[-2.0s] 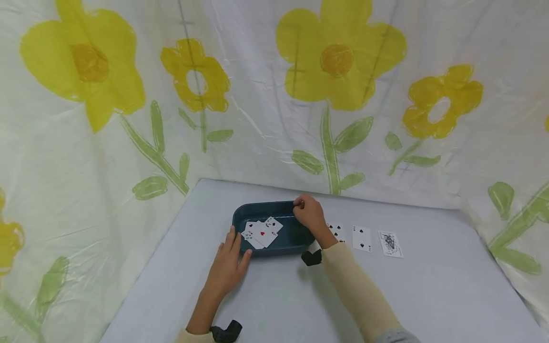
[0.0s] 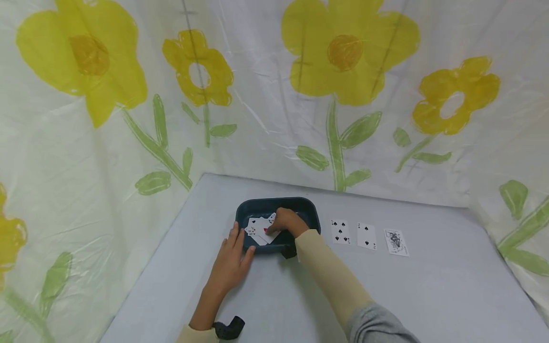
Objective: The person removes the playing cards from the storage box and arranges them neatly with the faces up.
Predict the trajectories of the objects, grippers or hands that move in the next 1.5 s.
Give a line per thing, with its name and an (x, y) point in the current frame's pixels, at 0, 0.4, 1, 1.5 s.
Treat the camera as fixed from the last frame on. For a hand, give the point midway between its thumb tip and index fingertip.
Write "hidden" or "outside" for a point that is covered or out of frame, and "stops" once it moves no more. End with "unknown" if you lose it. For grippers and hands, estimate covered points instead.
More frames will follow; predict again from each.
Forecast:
ace of hearts card: (266, 232) (267, 230) (269, 227) (273, 221)

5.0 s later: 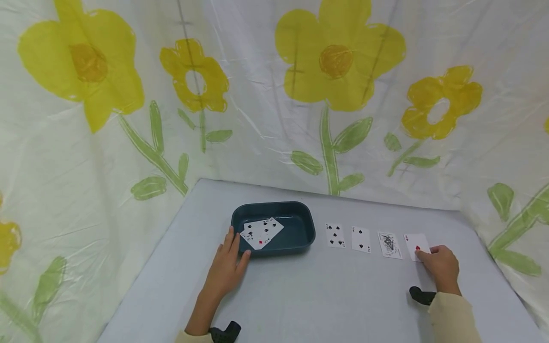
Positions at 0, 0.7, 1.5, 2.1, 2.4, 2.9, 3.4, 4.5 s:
right hand: (423, 256) (419, 253) (373, 225) (331, 209) (315, 206) (288, 204) (272, 207) (268, 229)

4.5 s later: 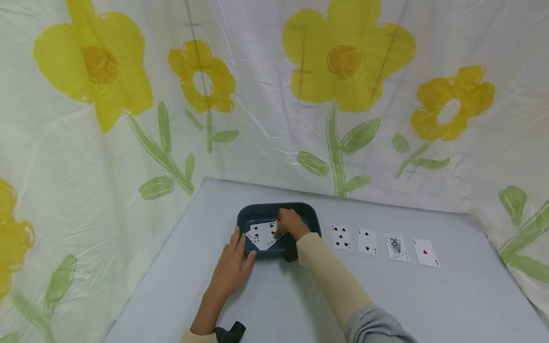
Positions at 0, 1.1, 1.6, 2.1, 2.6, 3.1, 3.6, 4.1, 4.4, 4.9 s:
four of spades card: (274, 230) (276, 226) (281, 224) (290, 215) (307, 216) (329, 223) (343, 246) (343, 261) (344, 266) (346, 271)
right hand: (273, 230) (283, 225) (288, 226) (295, 218) (311, 217) (331, 227) (344, 250) (345, 264) (346, 270) (347, 276)

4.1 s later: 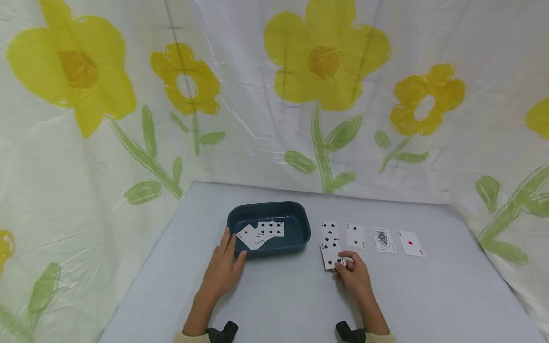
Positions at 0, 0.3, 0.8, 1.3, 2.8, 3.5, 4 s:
four of spades card: (332, 255) (333, 260) (335, 265) (334, 265) (331, 269) (331, 269) hidden
right hand: (334, 259) (335, 264) (336, 271) (336, 272) (323, 227) (289, 210) (280, 211)

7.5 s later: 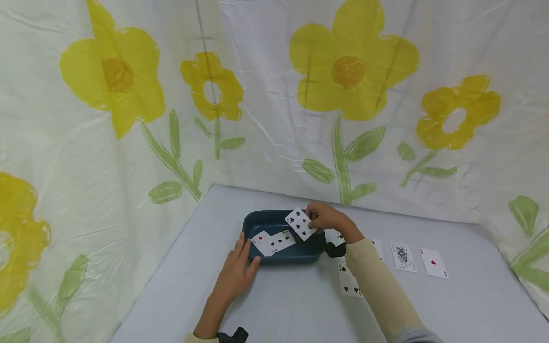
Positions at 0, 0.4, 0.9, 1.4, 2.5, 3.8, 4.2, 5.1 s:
six of spades card: (301, 224) (318, 226) (336, 237) (355, 260) (377, 280) stops
right hand: (305, 223) (323, 228) (340, 240) (358, 266) (383, 284) (381, 273) (366, 252) (321, 217)

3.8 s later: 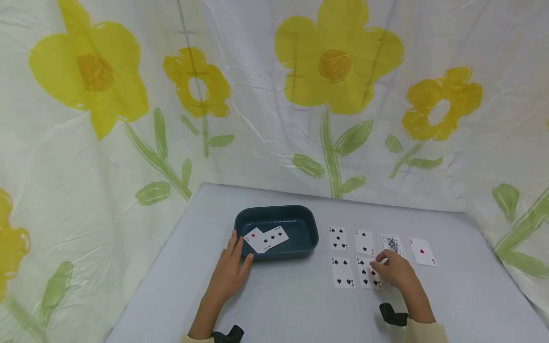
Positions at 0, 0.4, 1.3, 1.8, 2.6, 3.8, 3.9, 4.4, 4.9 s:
right hand: (372, 265) (358, 245) (313, 213) (291, 207) (273, 209) (266, 236) stops

